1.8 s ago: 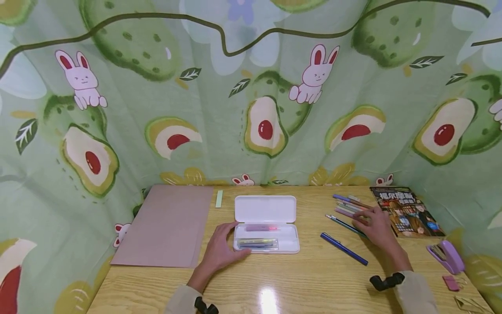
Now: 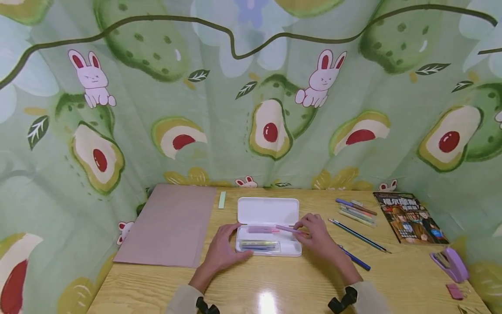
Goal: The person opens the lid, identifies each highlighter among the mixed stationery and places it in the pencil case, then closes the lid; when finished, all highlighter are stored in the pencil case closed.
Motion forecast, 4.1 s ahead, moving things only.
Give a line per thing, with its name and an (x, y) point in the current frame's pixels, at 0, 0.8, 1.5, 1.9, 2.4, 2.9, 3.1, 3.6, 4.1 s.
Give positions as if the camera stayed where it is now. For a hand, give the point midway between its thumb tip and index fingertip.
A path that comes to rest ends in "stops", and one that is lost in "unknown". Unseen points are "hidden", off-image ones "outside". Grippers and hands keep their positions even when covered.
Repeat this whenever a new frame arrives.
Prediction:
purple highlighter: (291, 230) (264, 233) stops
yellow highlighter: (357, 219) (357, 219) (357, 219) (357, 219) (355, 218) (355, 219) (355, 219) (349, 221) (323, 228)
right hand: (294, 231) (269, 232) (292, 221) (322, 214) (352, 215) (356, 221) (356, 223) (350, 222) (325, 230)

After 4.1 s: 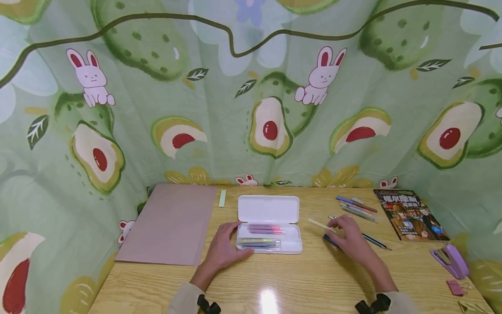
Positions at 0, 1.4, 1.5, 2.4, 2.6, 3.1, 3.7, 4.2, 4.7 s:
yellow highlighter: (323, 226) (267, 235) stops
green highlighter: (361, 214) (361, 214) (361, 214) (358, 213) (357, 213) (357, 215) (352, 218) (331, 219) (276, 230)
right hand: (326, 227) (276, 231) (280, 229) (337, 209) (349, 209) (354, 216) (349, 218) (326, 218) (279, 230)

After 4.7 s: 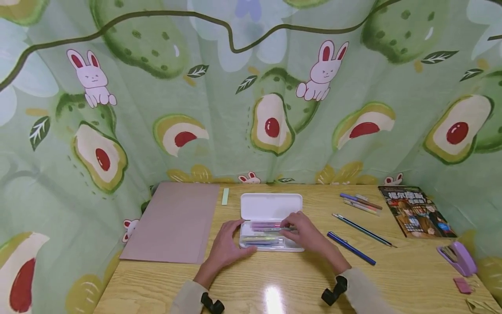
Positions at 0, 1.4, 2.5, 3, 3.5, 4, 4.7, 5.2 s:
pale pink highlighter: (359, 207) (359, 207) (358, 207) (358, 213) (353, 213) (319, 220) (270, 225) (269, 225)
right hand: (282, 228) (294, 227) (355, 208) (359, 213) (351, 214) (321, 219) (276, 225) (276, 223)

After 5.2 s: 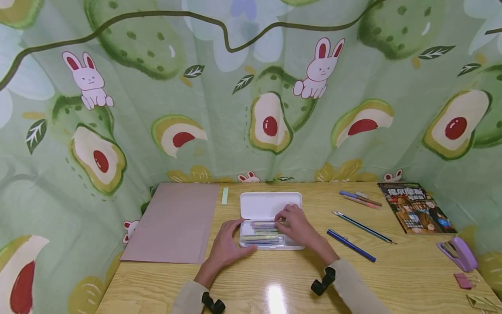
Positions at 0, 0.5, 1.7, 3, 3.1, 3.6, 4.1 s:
orange highlighter: (363, 202) (363, 202) (362, 204) (304, 222) (291, 226) (270, 227) (271, 227)
right hand: (276, 222) (296, 215) (357, 206) (304, 222) (293, 225) (274, 226) (286, 224)

